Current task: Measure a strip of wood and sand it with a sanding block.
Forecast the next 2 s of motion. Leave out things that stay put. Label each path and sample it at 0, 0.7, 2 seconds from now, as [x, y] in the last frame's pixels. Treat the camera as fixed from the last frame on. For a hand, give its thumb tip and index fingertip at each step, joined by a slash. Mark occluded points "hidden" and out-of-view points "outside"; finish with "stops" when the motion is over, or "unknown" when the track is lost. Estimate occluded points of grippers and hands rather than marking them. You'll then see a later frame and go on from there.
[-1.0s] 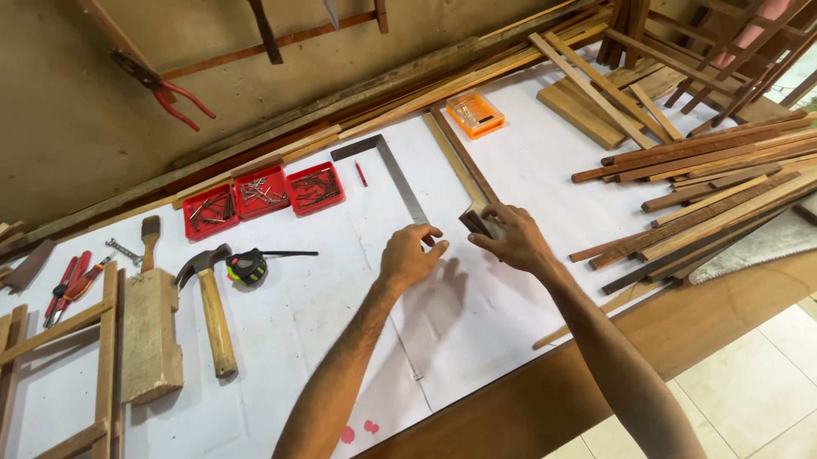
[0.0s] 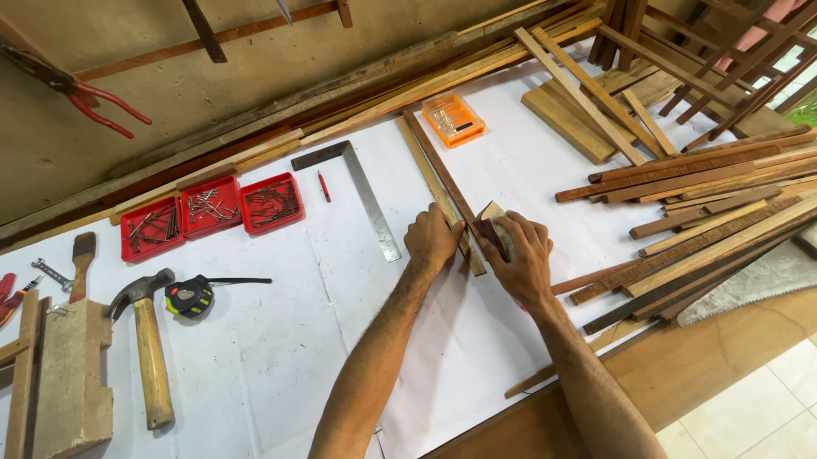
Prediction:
sanding block: [494, 229] [487, 232] [476, 269]
light wood strip: [437, 193] [429, 191] [461, 271]
left hand: [464, 224]/[440, 220] [445, 216]/[435, 225] [412, 325]/[409, 320]
right hand: [481, 247]/[496, 221] [478, 248]/[486, 223] [460, 293]/[458, 268]

